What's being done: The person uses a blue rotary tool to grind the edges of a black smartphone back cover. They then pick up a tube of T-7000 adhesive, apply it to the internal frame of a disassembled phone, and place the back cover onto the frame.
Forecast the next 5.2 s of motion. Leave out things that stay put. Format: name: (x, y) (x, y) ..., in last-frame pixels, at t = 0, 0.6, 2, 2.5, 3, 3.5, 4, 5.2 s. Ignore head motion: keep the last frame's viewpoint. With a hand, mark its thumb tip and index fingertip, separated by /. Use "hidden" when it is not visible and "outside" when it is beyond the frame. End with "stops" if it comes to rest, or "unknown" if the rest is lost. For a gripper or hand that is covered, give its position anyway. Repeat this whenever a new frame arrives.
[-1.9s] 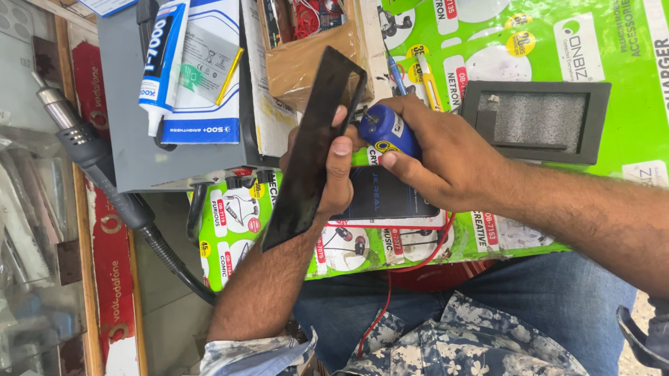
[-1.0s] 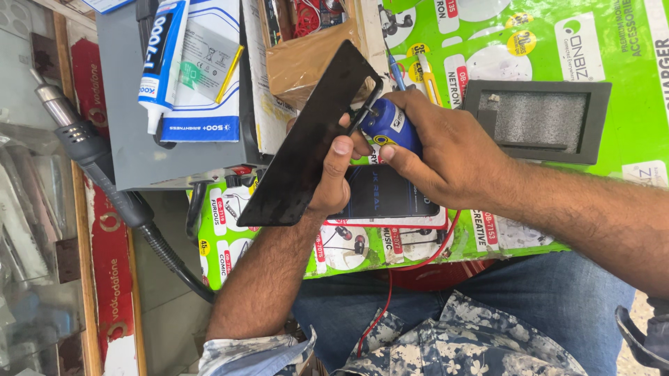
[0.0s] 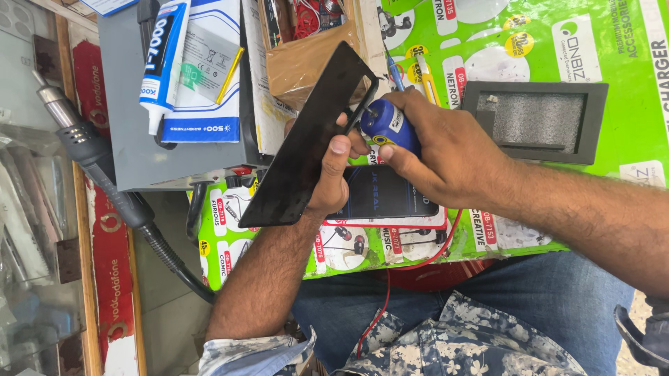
black smartphone back cover: (305, 143) (304, 142) (285, 135) (289, 137) (290, 136) (320, 129) (264, 76) (273, 73)
blue rotary tool with red cord: (394, 128) (401, 112) (418, 92) (401, 117) (403, 115) (450, 83) (424, 94) (401, 116)
left hand: (341, 138)/(348, 115) (340, 138)/(345, 117) (316, 145)/(346, 136) (323, 145)/(334, 121) (322, 145)/(336, 122) (350, 147)/(357, 134) (325, 119)/(327, 108) (324, 123)/(321, 103)
right hand: (384, 152)/(389, 103) (390, 133)/(397, 85) (409, 117)/(413, 73) (392, 142)/(396, 91) (396, 138)/(402, 88) (413, 116)/(433, 66) (415, 113)/(409, 79) (391, 140)/(394, 86)

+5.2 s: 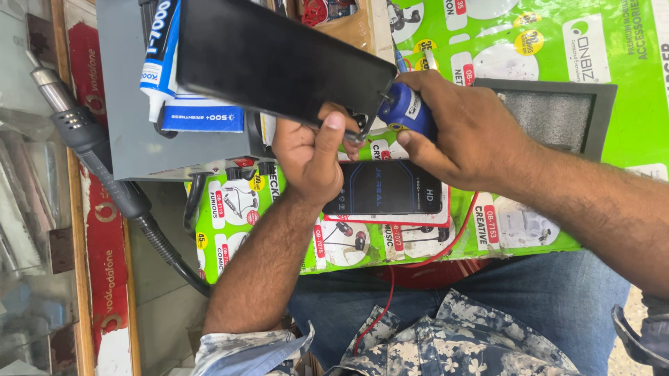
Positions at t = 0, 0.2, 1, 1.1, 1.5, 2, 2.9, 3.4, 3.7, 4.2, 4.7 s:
black smartphone back cover: (282, 65) (279, 64) (279, 62) (279, 61) (280, 60) (329, 64) (318, 45) (335, 45) (338, 45) (339, 45) (352, 46)
blue rotary tool with red cord: (410, 113) (406, 118) (417, 99) (419, 95) (418, 97) (451, 63) (402, 126) (400, 128) (400, 127) (403, 121) (413, 103)
left hand: (332, 118)/(330, 98) (333, 120)/(329, 104) (330, 121)/(331, 103) (329, 122)/(331, 100) (329, 121)/(329, 95) (346, 133)/(348, 123) (341, 111)/(341, 91) (347, 116)/(343, 94) stops
right hand: (400, 137)/(403, 82) (398, 144)/(399, 90) (407, 124)/(414, 69) (409, 121)/(419, 64) (409, 123)/(418, 65) (429, 95)/(445, 55) (397, 149)/(388, 101) (390, 156)/(386, 102) (392, 155)/(389, 99) (393, 149)/(392, 92) (403, 128)/(407, 67)

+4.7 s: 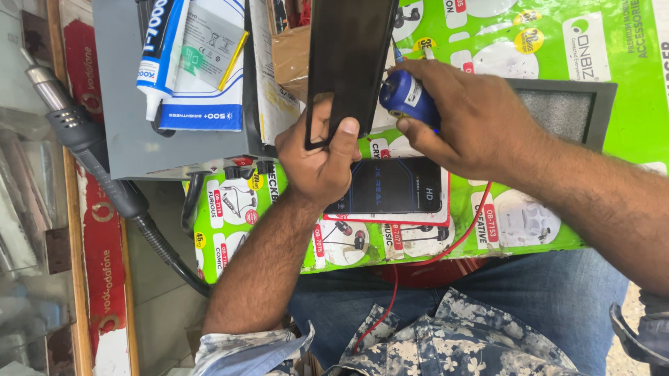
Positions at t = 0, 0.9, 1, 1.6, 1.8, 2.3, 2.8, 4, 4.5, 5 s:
black smartphone back cover: (351, 44) (355, 48) (356, 47) (358, 48) (358, 48) (359, 48) (361, 47) (371, 50) (373, 52) (377, 52)
blue rotary tool with red cord: (413, 101) (405, 116) (404, 119) (408, 108) (409, 106) (412, 101) (414, 99) (426, 79) (430, 73) (437, 66)
left hand: (348, 120)/(347, 95) (350, 120)/(348, 95) (350, 119)/(347, 94) (352, 121)/(349, 98) (352, 122)/(349, 98) (351, 123)/(349, 99) (351, 124)/(351, 102) (352, 125)/(354, 105) stops
right hand: (403, 127)/(406, 66) (400, 145)/(398, 83) (401, 149)/(397, 91) (400, 136)/(400, 74) (402, 132)/(402, 73) (404, 129)/(405, 72) (406, 123)/(409, 66) (414, 107)/(427, 46) (417, 101)/(432, 37) (423, 94)/(438, 31)

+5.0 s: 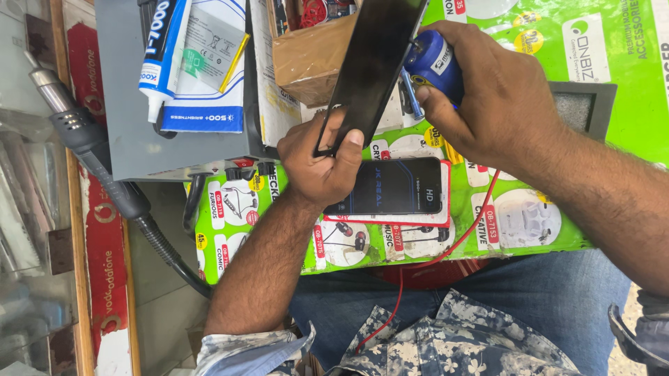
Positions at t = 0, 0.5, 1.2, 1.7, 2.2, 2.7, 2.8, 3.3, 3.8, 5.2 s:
black smartphone back cover: (376, 52) (372, 52) (372, 50) (366, 50) (353, 45) (370, 44) (370, 45) (361, 44) (346, 45) (389, 55)
blue rotary tool with red cord: (437, 66) (426, 79) (423, 83) (418, 93) (421, 89) (414, 110) (416, 106) (424, 86) (400, 128) (462, 38)
left hand: (353, 129)/(352, 108) (351, 128)/(352, 106) (350, 127)/(351, 106) (349, 126)/(351, 107) (341, 122)/(343, 103) (333, 116)/(352, 102) (334, 116)/(352, 103) (337, 118)/(350, 103) (344, 122)/(346, 104) (358, 131)/(352, 127)
right hand: (423, 93)/(438, 31) (414, 106)/(429, 45) (412, 112)/(424, 48) (408, 119)/(415, 59) (408, 116)/(415, 54) (405, 138)/(409, 78) (407, 135)/(413, 75) (412, 115)/(422, 55) (397, 154)/(392, 98) (445, 68)/outside

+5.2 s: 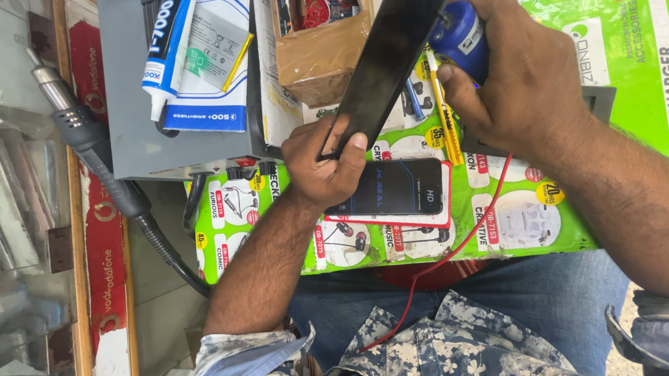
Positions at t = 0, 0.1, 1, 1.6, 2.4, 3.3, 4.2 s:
blue rotary tool with red cord: (462, 40) (462, 40) (483, 23) (474, 30) (478, 23) (451, 50) (469, 31)
left hand: (357, 133)/(352, 128) (358, 133)/(352, 127) (359, 135)/(354, 128) (359, 134)/(354, 125) (358, 134)/(352, 126) (353, 131)/(352, 115) (350, 130)/(353, 111)
right hand: (445, 70)/(462, 2) (445, 69)/(467, 5) (463, 45)/(495, 6) (455, 52)/(489, 7) (462, 46)/(494, 7) (437, 76)/(457, 14) (453, 58)/(482, 0)

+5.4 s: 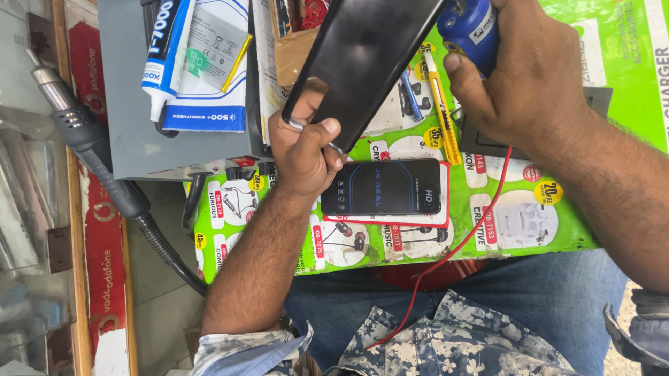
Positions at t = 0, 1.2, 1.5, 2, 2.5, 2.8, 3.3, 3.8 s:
black smartphone back cover: (370, 50) (412, 97) (397, 117) (398, 115) (397, 114) (396, 111) (396, 112) (399, 92)
blue rotary tool with red cord: (470, 30) (532, 27) (510, 59) (515, 70) (511, 64) (511, 61) (515, 59) (527, 13)
left hand: (330, 123)/(341, 104) (340, 141)/(346, 139) (326, 143)/(334, 140) (327, 141)/(328, 141) (327, 143)/(326, 141) (328, 142)/(326, 142) (330, 139)/(326, 140) (340, 133)/(336, 136)
right hand: (458, 53)/(486, 5) (523, 36)/(519, 28) (519, 87)/(480, 44) (517, 95)/(494, 52) (509, 92)/(485, 48) (509, 87)/(486, 47) (513, 86)/(484, 45) (527, 35)/(517, 16)

